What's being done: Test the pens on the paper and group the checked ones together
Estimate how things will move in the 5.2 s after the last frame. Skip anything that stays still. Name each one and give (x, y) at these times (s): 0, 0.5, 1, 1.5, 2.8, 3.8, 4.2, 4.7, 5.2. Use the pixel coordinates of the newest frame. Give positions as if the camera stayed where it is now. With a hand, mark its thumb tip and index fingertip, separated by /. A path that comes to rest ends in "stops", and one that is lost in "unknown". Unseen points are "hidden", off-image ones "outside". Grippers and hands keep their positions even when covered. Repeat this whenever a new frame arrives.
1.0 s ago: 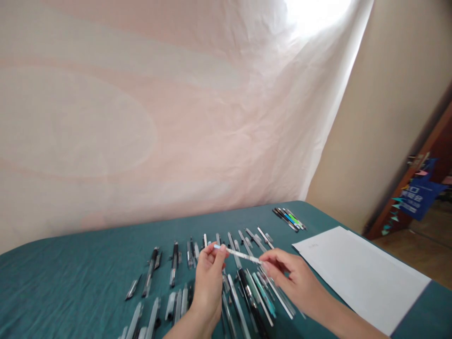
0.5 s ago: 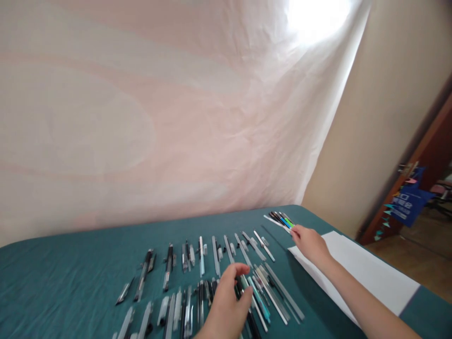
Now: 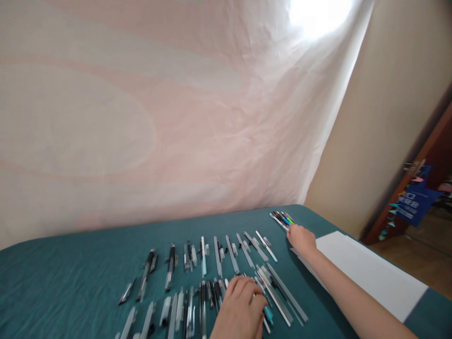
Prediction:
translucent gray pen: (287, 292) (287, 292) (290, 292) (297, 290) (303, 300) (263, 258) (205, 242) (189, 260) (195, 264)
thin black ink refill: hidden hidden hidden (289, 301) (294, 296) (267, 216) (237, 250) (231, 269) (226, 270)
left hand: (262, 314)/(268, 309) (261, 315)/(269, 314) (263, 316)/(269, 317) (263, 315)/(271, 318) (267, 314)/(275, 307) (261, 276)/(263, 287) (216, 251)/(220, 250) (201, 257)/(205, 255) (209, 263)/(214, 262)
right hand: (290, 231)/(291, 233) (280, 250)/(283, 256) (277, 273)/(279, 272) (284, 272)/(289, 278) (283, 281)/(288, 287) (265, 225)/(266, 231) (247, 264)/(246, 263) (248, 276)/(244, 279) (244, 272)/(241, 280)

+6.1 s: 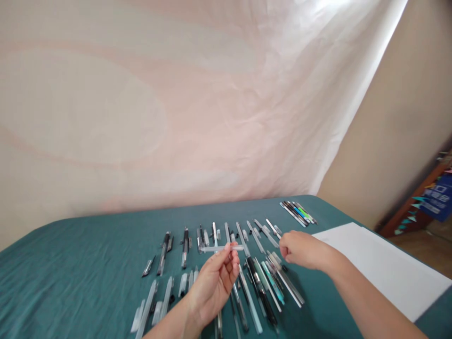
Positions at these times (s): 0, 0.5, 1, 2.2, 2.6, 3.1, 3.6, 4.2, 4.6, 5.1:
small black end plug: hidden hidden (264, 256) (247, 252) (244, 247) hidden hidden hidden hidden hidden
right hand: (295, 257)/(289, 263) (295, 267)/(294, 272) (271, 260)/(269, 260) (251, 257)/(250, 256) (248, 250)/(245, 249) (246, 247)/(247, 253) (244, 252)/(247, 258) (244, 251)/(249, 257) (246, 255)/(251, 258) (245, 249)/(253, 266)

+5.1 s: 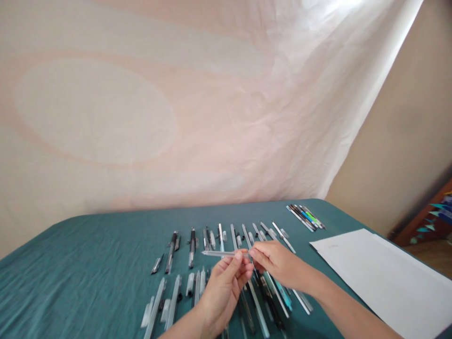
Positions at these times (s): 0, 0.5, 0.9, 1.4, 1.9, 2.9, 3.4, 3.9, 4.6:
translucent gray pen: (227, 253) (228, 255) (228, 255) (229, 251) (228, 248) (368, 227) (365, 240) stops
left hand: (242, 256)/(247, 254) (243, 257)/(248, 255) (243, 256)/(248, 255) (245, 255)/(248, 253) (244, 253)/(247, 252) (289, 330)/(305, 320) outside/(298, 318) outside/(294, 316) outside/(296, 315)
right hand: (253, 251)/(260, 268) (252, 259)/(259, 267) (252, 260)/(257, 265) (252, 251)/(258, 271) (251, 249)/(258, 270) (345, 224)/(349, 229) (348, 239)/(351, 244) stops

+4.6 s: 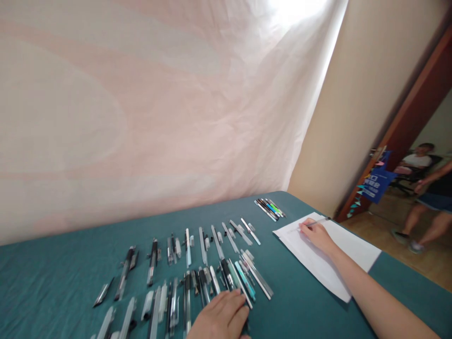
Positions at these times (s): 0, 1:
translucent gray pen: (313, 223) (299, 221)
right hand: (301, 226)/(303, 230) (288, 220)/(285, 223)

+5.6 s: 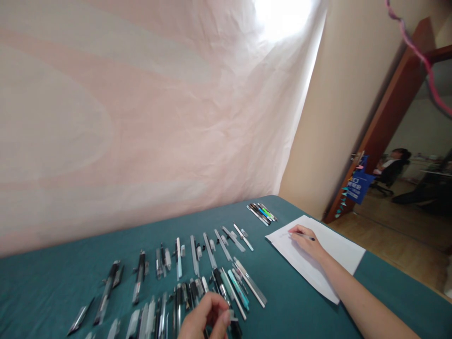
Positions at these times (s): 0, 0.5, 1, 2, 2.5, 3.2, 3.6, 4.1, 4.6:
translucent gray pen: (302, 235) (304, 226) (310, 224) (235, 280) (236, 296) (224, 303) (224, 307) (217, 300) (210, 329)
clear pen cap: hidden hidden (217, 303) (204, 297) (204, 300) (201, 307) (201, 309) (196, 323) (190, 338)
right hand: (294, 236)/(292, 235) (295, 227)/(293, 230) (297, 221)/(297, 223) (234, 275)/(226, 282) (231, 294)/(220, 293) (244, 274)/(237, 302) (246, 280)/(240, 308) (239, 273)/(236, 300) (233, 287)/(233, 320)

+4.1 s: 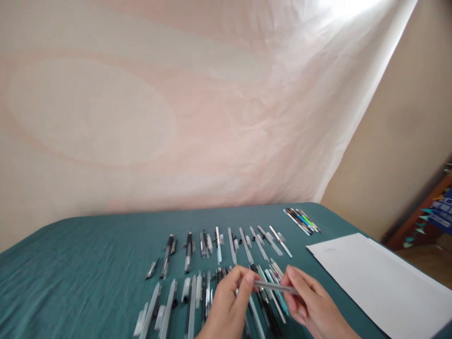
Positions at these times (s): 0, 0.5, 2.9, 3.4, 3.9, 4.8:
translucent gray pen: (272, 286) (267, 308) (294, 221) stops
clear pen cap: (248, 299) (244, 310) hidden hidden hidden hidden
white and pale blue pen barrel: (280, 241) (280, 241) (286, 241) (294, 244) (275, 256) (260, 287)
thin black ink refill: hidden hidden hidden (284, 235) (256, 232) (209, 242)
left hand: (251, 272)/(259, 284) (245, 268)/(266, 308) unknown
right hand: (290, 269)/(285, 293) (283, 280)/(281, 310) (283, 236)/(283, 235) (291, 242)/(292, 244) (263, 248)/(267, 251) (249, 288)/(259, 307)

